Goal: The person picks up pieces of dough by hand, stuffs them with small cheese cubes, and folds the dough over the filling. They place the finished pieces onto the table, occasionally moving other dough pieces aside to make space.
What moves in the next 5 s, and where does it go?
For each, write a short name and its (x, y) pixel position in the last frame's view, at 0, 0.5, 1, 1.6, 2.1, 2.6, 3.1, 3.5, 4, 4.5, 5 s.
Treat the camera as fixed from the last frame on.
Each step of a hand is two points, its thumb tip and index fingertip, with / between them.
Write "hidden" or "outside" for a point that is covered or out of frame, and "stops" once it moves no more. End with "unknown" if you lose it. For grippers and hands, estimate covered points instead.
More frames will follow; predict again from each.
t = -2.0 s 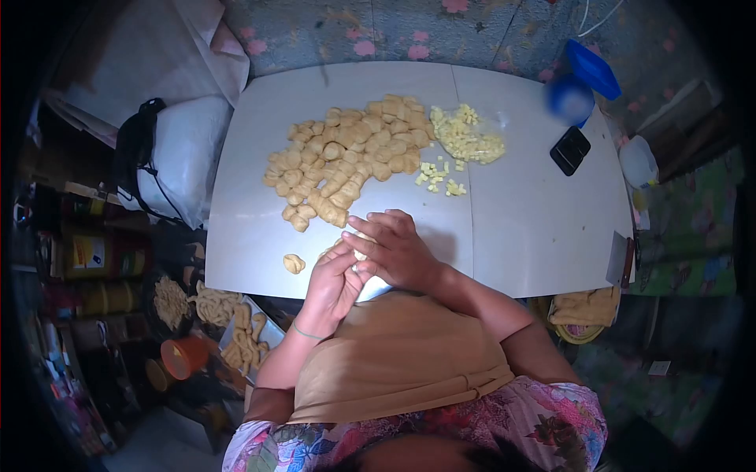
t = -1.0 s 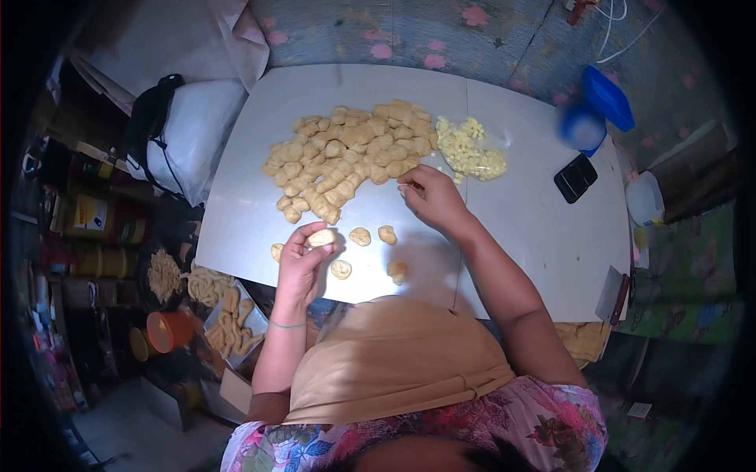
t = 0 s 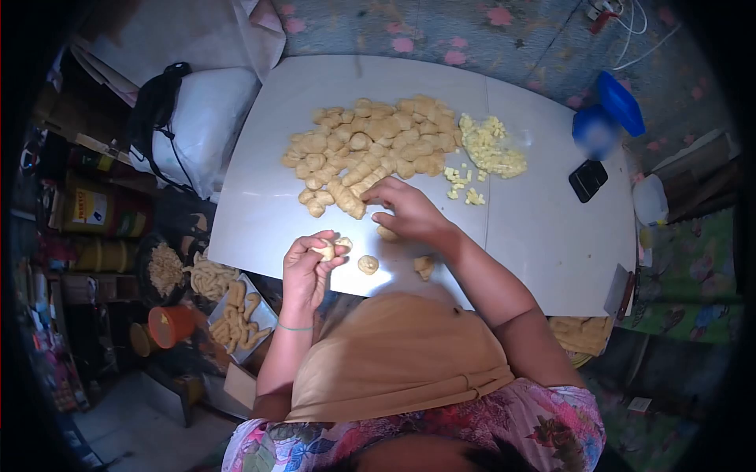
stuffed dough ball: (324, 250) (307, 269) (320, 255) (338, 266) stops
stuffed dough ball: hidden hidden hidden hidden (417, 226) (392, 255) stops
small dough piece: (352, 206) (344, 186) (369, 175) (335, 234) (314, 229) (320, 229) (338, 229) (333, 229) (299, 228) (267, 224) (278, 224)
small dough piece: hidden hidden hidden hidden hidden hidden hidden hidden (329, 190) (315, 175) (328, 199)
left hand: (320, 248)/(321, 242) (299, 266)/(313, 252) (324, 260)/(332, 252) (336, 250)/(333, 231) (309, 232)/(306, 228) (310, 232)/(315, 219) (329, 232)/(335, 219) (326, 232)/(334, 219) (298, 230)/(303, 216) (264, 230)/(271, 211) (281, 231)/(275, 206)
right hand: (379, 217)/(368, 201) (356, 183)/(348, 178) (373, 177)/(379, 170) (353, 244)/(351, 232) (428, 219)/(423, 217) (417, 202)/(414, 195) (412, 184)/(412, 172) (349, 230)/(341, 208) (347, 199)/(350, 163) (322, 179)/(317, 171) (331, 209)/(323, 191)

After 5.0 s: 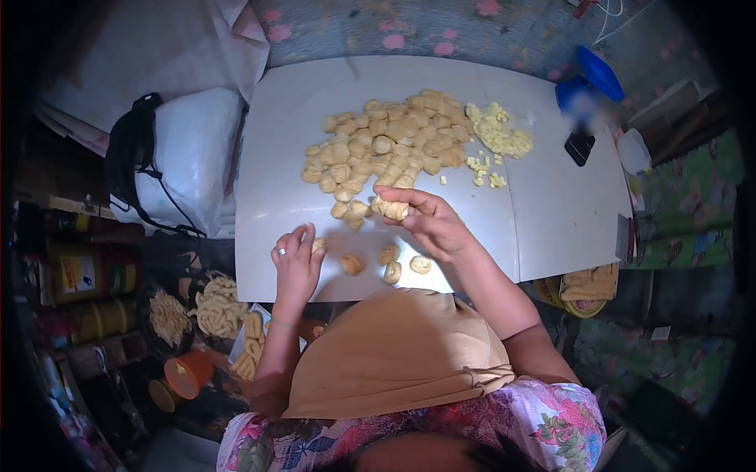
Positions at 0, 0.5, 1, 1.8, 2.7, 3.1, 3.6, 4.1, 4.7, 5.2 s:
small dough piece: (391, 209) (382, 250) (339, 245) (362, 247) (350, 248) (320, 251) (270, 237) (287, 250) stops
small dough piece: hidden hidden hidden hidden hidden (350, 219) (352, 219) (363, 221) (296, 231) (347, 239)
left hand: (324, 252)/(309, 227) (370, 259)/(372, 242) (324, 248)/(334, 240) (350, 252)/(356, 238) (345, 251)/(355, 238) (314, 250)/(320, 239) (268, 241)/(270, 228) (290, 262)/(284, 235) (295, 237)/(295, 218) (333, 246)/(340, 228)
right hand: (399, 218)/(385, 202) (393, 250)/(392, 233) (437, 189)/(443, 185) (446, 178)/(445, 171) (362, 260)/(347, 249) (376, 207)/(384, 181) (363, 220)/(366, 214) (368, 223)/(364, 213) (395, 227)/(389, 218) (418, 210)/(413, 203)

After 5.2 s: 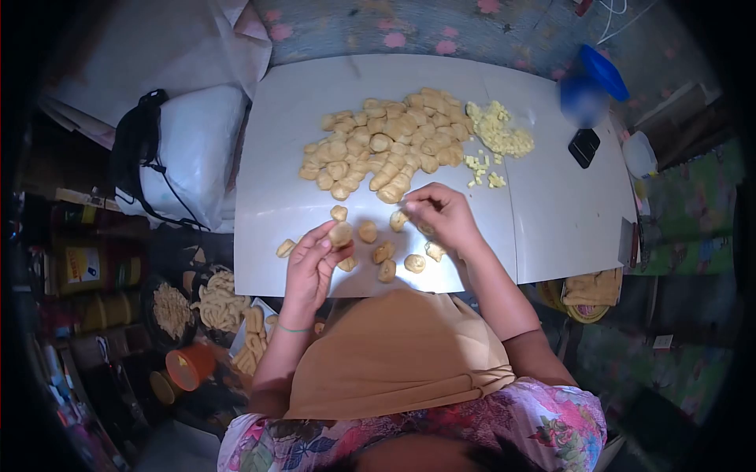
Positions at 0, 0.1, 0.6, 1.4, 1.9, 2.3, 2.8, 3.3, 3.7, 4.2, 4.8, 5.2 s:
small dough piece: (340, 235) (351, 237) (341, 260) (287, 273) (272, 261) hidden hidden hidden hidden hidden hidden hidden
small dough piece: (339, 214) (339, 214) (339, 214) (378, 207) (472, 197) hidden hidden hidden hidden hidden hidden hidden
handful of stuffed dough balls: hidden hidden hidden hidden hidden hidden (380, 262) (351, 229) (339, 258) (231, 328) (100, 402) hidden
left hand: (324, 241)/(333, 224) (336, 243)/(346, 227) (338, 260)/(334, 246) (277, 277)/(284, 262) (271, 261)/(274, 255) (313, 243)/(303, 228) (374, 283)/(368, 244) (346, 229)/(340, 213) (336, 262)/(326, 239) (235, 346)/(207, 322) (123, 403)/(106, 405) (196, 392)/(182, 394)
right hand: (411, 208)/(407, 201) (393, 224)/(388, 213) (350, 253)/(335, 227) (380, 206)/(368, 197) (473, 189)/(467, 191) (423, 269)/(439, 217) (392, 288)/(373, 245) (356, 224)/(349, 202) (348, 243)/(335, 226) (232, 297)/(219, 302) (121, 419)/(91, 406) (185, 364)/(168, 341)

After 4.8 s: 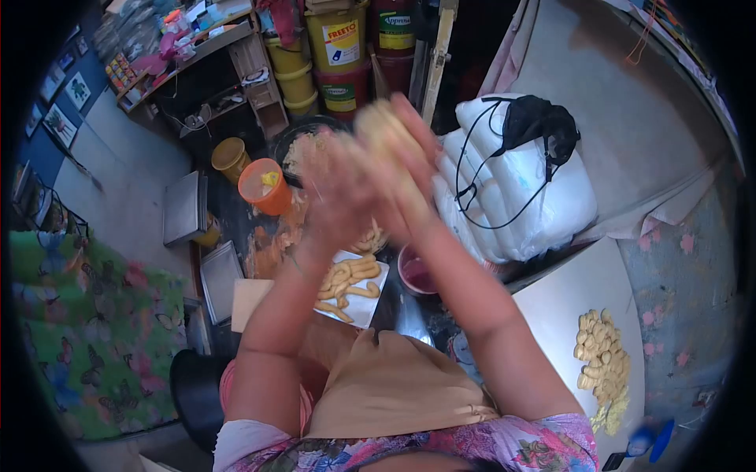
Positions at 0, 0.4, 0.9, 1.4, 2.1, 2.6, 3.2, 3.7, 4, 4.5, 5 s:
strip of dough pieces: hidden hidden hidden (606, 388) (595, 403) (600, 413) (603, 418) (610, 429) (605, 428) (611, 429) (611, 434)
left hand: (368, 180)/(380, 149) (307, 242)/(295, 222) (447, 344)/(447, 342) (587, 385)/(595, 373) (579, 401)/(588, 390) (591, 415)/(590, 410) (596, 414)/(594, 412) (604, 421)/(599, 423) (600, 414)/(600, 421) (605, 417)/(606, 416) (602, 428)/(604, 417)
right hand: (344, 177)/(375, 107) (389, 252)/(398, 217) (475, 356)/(473, 341) (587, 390)/(607, 379) (576, 414)/(594, 396) (594, 423)/(598, 417) (603, 421)/(604, 417) (601, 427)/(619, 413) (605, 428)/(621, 410) (593, 434)/(603, 424) (594, 441)/(607, 429)

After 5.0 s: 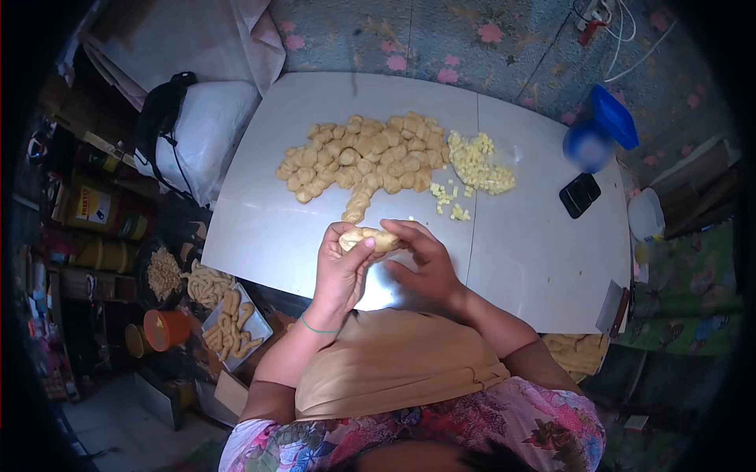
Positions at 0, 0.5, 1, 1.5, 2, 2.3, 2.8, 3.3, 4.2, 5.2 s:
strip of dough pieces: (369, 241) (339, 251) (331, 263) (324, 257) (335, 241) (319, 244) (314, 254) (333, 272) stops
strip of dough pieces: (358, 204) (358, 204) (358, 204) (358, 204) (358, 204) (358, 204) (348, 201) (354, 214) (336, 228) (392, 245)
left hand: (369, 239)/(355, 226) (349, 264)/(341, 228) (327, 263)/(335, 249) (321, 253)/(328, 240) (327, 246)/(332, 230) (314, 245)/(318, 232) (310, 253)/(320, 248) (338, 220)/(343, 186) (336, 218)/(349, 205) (389, 234)/(397, 227)
right hand: (394, 258)/(387, 228) (366, 271)/(357, 243) (337, 270)/(337, 256) (406, 227)/(410, 221) (341, 249)/(344, 241) (344, 235)/(342, 226) (347, 205)/(345, 193) (357, 203)/(358, 183) (430, 228)/(434, 218) (442, 219)/(447, 204)

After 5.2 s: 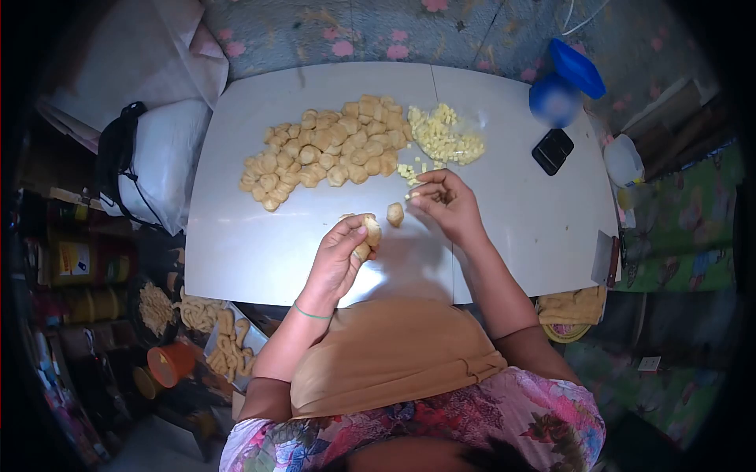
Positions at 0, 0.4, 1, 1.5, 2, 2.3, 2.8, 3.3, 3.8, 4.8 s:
strip of dough pieces: (369, 237) (382, 244) (381, 222) (367, 247) (335, 244) (322, 248) (282, 242) hidden hidden hidden
left hand: (362, 227)/(370, 217) (378, 226)/(390, 223) (367, 221)/(362, 208) (355, 243)/(356, 227) (326, 250)/(324, 239) (315, 256)/(316, 237) (287, 239)/(290, 227) (335, 233)/(341, 232) (267, 204)/(274, 209) (267, 171)/(268, 161)
right hand: (415, 201)/(417, 184) (394, 231)/(382, 215) (396, 233)/(392, 212) (379, 267)/(357, 240) (384, 233)/(379, 227) (375, 251)/(365, 226) (377, 230)/(374, 225) (356, 227)/(354, 218) (277, 208)/(276, 201) (294, 191)/(286, 192)

